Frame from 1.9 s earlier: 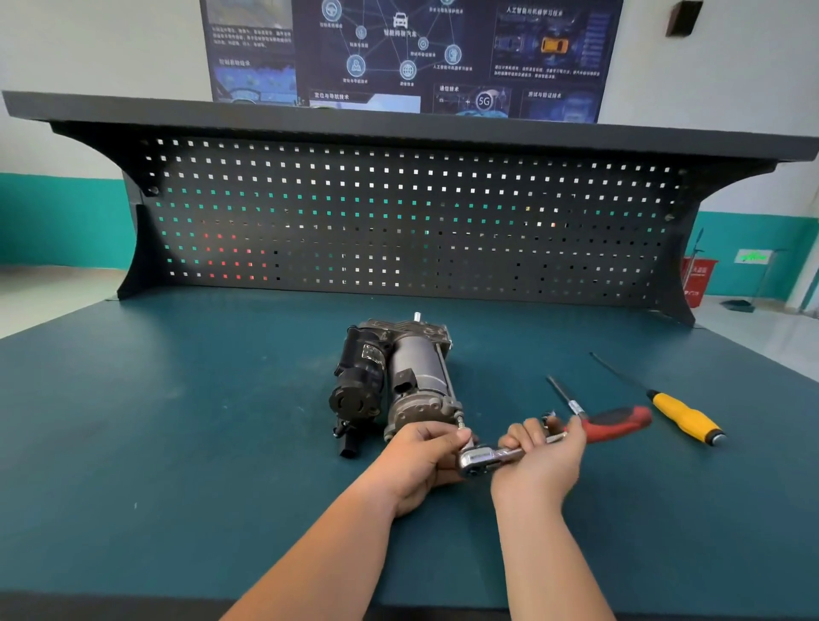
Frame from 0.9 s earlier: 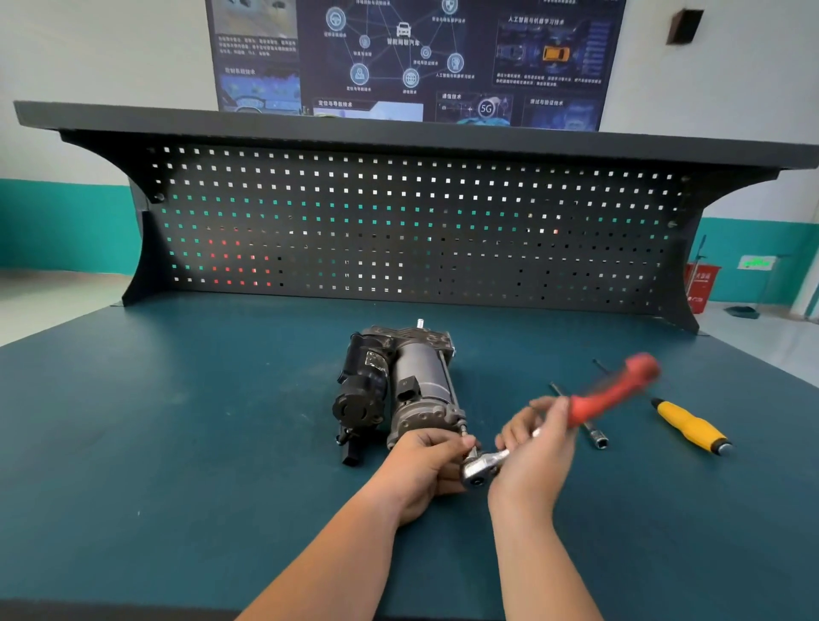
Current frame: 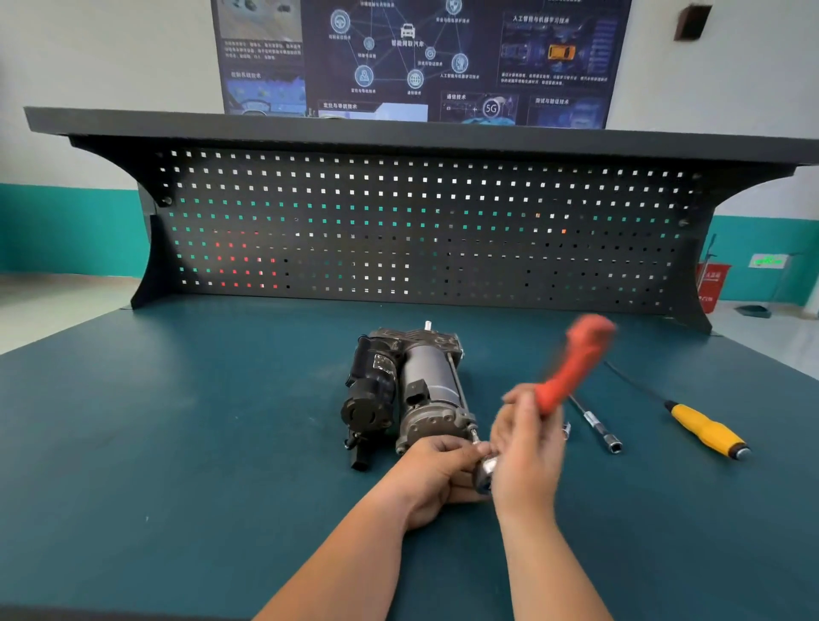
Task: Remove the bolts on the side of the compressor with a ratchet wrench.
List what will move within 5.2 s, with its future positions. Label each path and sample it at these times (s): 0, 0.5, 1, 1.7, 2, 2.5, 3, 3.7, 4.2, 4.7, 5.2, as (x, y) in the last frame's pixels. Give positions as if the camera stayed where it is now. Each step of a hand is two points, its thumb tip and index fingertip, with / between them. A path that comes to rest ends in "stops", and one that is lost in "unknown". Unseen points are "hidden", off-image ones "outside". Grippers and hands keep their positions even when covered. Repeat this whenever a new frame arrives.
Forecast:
red-handled ratchet wrench: (544, 398) (553, 410) (429, 420) (528, 410) (538, 377) (547, 392) (585, 443) (578, 421) (401, 427) (582, 443) (557, 398)
left hand: (486, 454)/(485, 461) (482, 454)/(487, 462) (474, 454)/(474, 453) (485, 455)/(493, 464) (479, 432)/(481, 449) (484, 447)/(483, 461) stops
right hand: (520, 387)/(508, 399) (524, 393)/(507, 417) (427, 432)/(429, 442) (503, 408)/(491, 409) (509, 366)/(498, 390) (513, 383)/(510, 413) (562, 415)/(556, 439) (549, 404)/(547, 429) (406, 442)/(419, 426) (556, 421)/(551, 437) (542, 351)/(535, 365)

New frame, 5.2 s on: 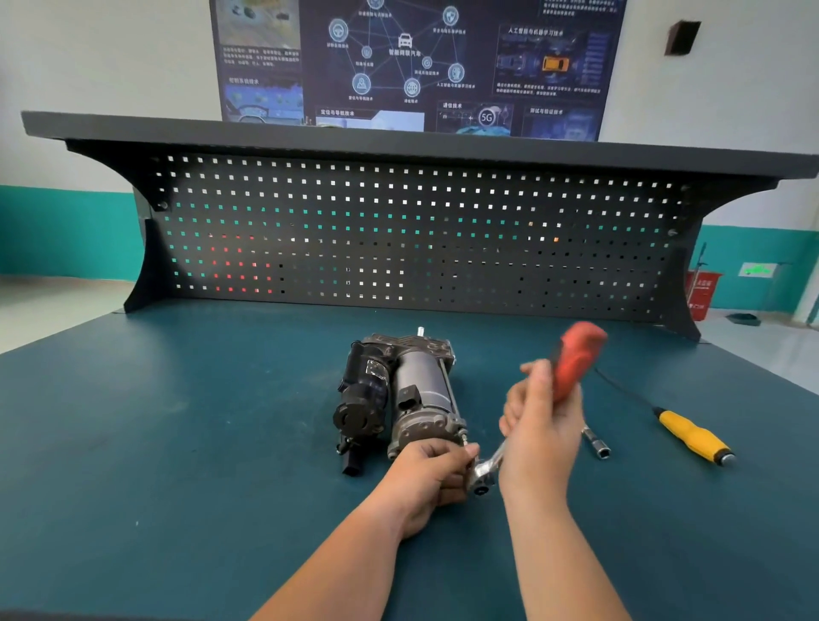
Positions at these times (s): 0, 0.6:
red-handled ratchet wrench: (544, 403) (571, 442)
right hand: (529, 357)/(523, 371) (612, 399)/(580, 415)

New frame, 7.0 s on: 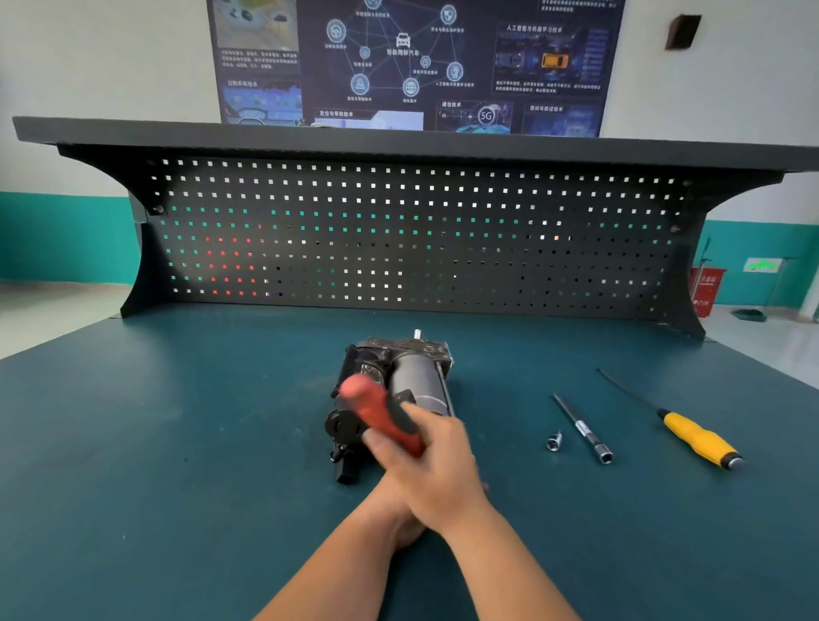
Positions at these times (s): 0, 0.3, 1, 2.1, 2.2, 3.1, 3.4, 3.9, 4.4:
red-handled ratchet wrench: (399, 429) (531, 433) (571, 445) (566, 430) (530, 386) (570, 453) (576, 460) (568, 483) (569, 442)
right hand: (359, 440)/(381, 457) (518, 412)/(507, 441) (625, 410)/(573, 434) (604, 396)/(558, 419) (535, 356)/(510, 387) (623, 426)/(570, 435) (636, 433)/(582, 442) (630, 466)/(581, 465) (610, 410)/(567, 429)

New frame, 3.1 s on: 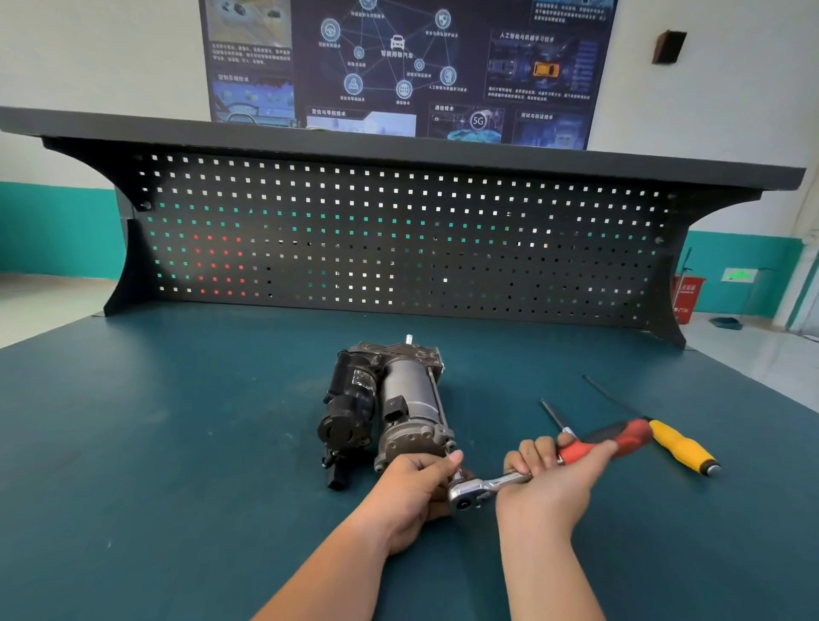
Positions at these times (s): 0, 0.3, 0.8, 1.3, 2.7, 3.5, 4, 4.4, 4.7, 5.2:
red-handled ratchet wrench: (559, 461) (565, 469) (557, 490) (559, 451) (532, 419) (523, 416) (501, 398) (533, 418) (547, 426) (555, 440)
left hand: (463, 454)/(469, 479) (473, 467)/(482, 480) (471, 459)/(463, 472) (472, 464)/(460, 479) (467, 463)/(466, 476) (464, 465)/(464, 478) (467, 470)/(460, 477) (463, 466)/(468, 474) stops
right hand: (610, 436)/(560, 444) (622, 442)/(571, 451) (615, 474)/(569, 473) (598, 420)/(557, 439) (547, 382)/(521, 411) (529, 382)/(507, 410) (490, 380)/(475, 400) (546, 378)/(518, 406) (577, 386)/(540, 408) (589, 401)/(548, 420)

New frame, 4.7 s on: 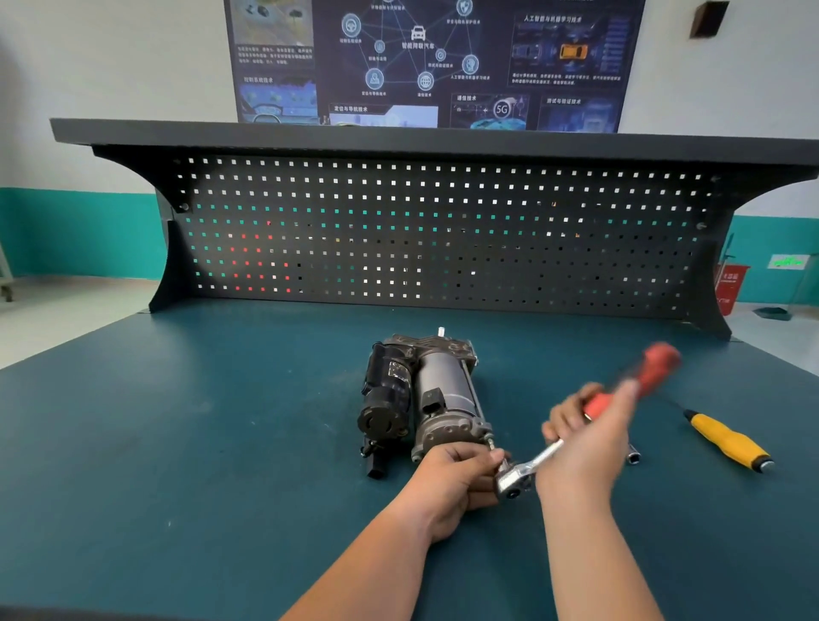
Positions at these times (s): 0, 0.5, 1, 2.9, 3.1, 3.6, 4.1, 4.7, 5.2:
red-handled ratchet wrench: (590, 417) (598, 432) (592, 420) (463, 382) (573, 393) (504, 371) (575, 405) (495, 372) (557, 378)
left hand: (503, 454)/(508, 464) (503, 454)/(506, 469) (500, 438)/(503, 455) (484, 446)/(492, 446) (497, 423)/(506, 438) (499, 433)/(491, 440) (497, 423)/(498, 436) (502, 423)/(501, 442) (497, 428)/(494, 439)
right hand: (621, 377)/(582, 399) (634, 392)/(591, 412) (631, 385)/(587, 402) (451, 389)/(448, 389) (588, 369)/(561, 381) (486, 368)/(478, 374) (600, 380)/(571, 390) (479, 374)/(474, 384) (562, 354)/(544, 372)

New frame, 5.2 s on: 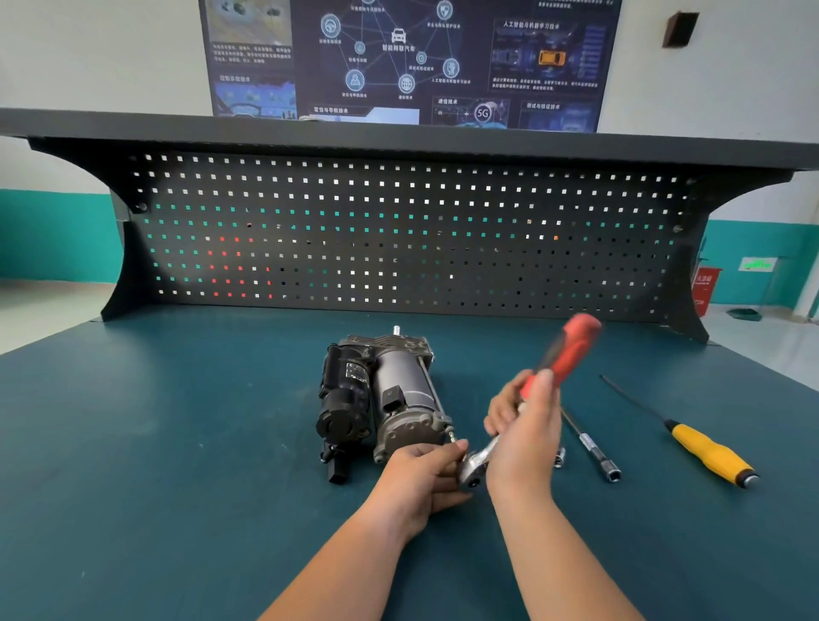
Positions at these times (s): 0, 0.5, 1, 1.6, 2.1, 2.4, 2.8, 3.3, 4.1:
red-handled ratchet wrench: (530, 394) (540, 403) (461, 391) (546, 420) (463, 394) (547, 434) (423, 411) (545, 414) (544, 412)
left hand: (468, 446)/(464, 460) (464, 445)/(466, 459) (476, 449)/(469, 451) (469, 441)/(468, 454) (470, 456)/(471, 460) (470, 445)/(467, 455) (460, 437)/(472, 444) (468, 443)/(469, 458) (469, 446)/(470, 458)
right hand: (535, 367)/(515, 387) (521, 375)/(525, 395) (429, 392)/(436, 399) (537, 395)/(540, 410) (430, 398)/(437, 404) (543, 406)/(545, 422) (399, 413)/(416, 432) (538, 383)/(537, 398) (534, 383)/(534, 400)

